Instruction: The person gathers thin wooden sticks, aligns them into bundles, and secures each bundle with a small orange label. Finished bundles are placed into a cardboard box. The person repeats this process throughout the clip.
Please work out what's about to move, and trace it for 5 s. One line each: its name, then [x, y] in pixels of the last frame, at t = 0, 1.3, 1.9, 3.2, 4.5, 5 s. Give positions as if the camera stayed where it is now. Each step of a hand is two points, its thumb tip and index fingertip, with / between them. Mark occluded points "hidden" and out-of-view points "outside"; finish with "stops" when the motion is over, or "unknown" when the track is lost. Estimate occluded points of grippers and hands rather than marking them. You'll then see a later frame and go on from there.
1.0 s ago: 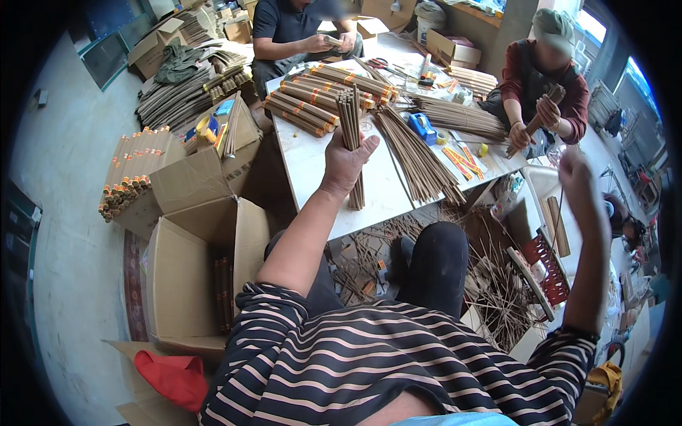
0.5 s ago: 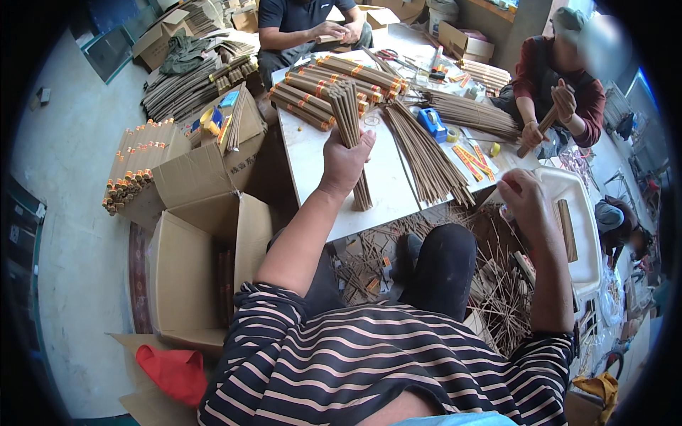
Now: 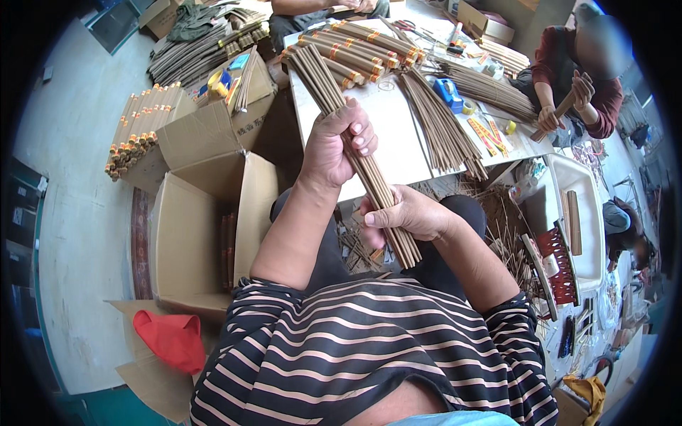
bundle of thin wooden sticks: [355, 152] [337, 201] [338, 200] [341, 203] [332, 198] [335, 196]
left hand: [351, 99]/[351, 118] [322, 144]/[325, 165] [330, 142]/[328, 161] [345, 158]/[339, 169] [333, 156]/[330, 170] [338, 165]/[338, 192]
right hand: [366, 218]/[362, 210] [352, 250]/[356, 244] [353, 247]/[358, 245] [353, 252]/[363, 249] [351, 244]/[362, 239] [343, 248]/[355, 244]

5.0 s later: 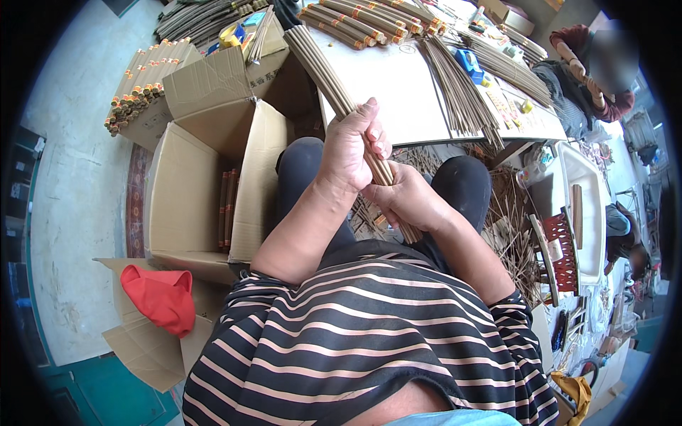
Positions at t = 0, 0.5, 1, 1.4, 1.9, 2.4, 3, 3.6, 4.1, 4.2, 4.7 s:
bundle of thin wooden sticks: [359, 132] [336, 122] [333, 127] [293, 120] [293, 121] [321, 124] [322, 145] [320, 140] [319, 138] [312, 138] [311, 140]
pair of thin wooden sticks: hidden hidden hidden [379, 167] [384, 105] [380, 95] stops
left hand: [368, 98]/[365, 126] [349, 92]/[350, 116] [328, 88]/[332, 110] [262, 82]/[270, 104] [277, 84]/[278, 107] [319, 86]/[317, 110] [295, 74]/[291, 101] [314, 94]/[315, 122] [305, 97]/[310, 119] [292, 96]/[298, 117] [288, 102]/[294, 121]
right hand: [363, 191]/[374, 190] [374, 178]/[388, 170] [377, 181]/[386, 176] [434, 209]/[440, 201] [404, 129]/[411, 128] [342, 175]/[351, 186] [350, 211]/[358, 211] [353, 194]/[369, 191] [345, 198]/[357, 200] [348, 194]/[361, 197] [415, 116]/[421, 117]

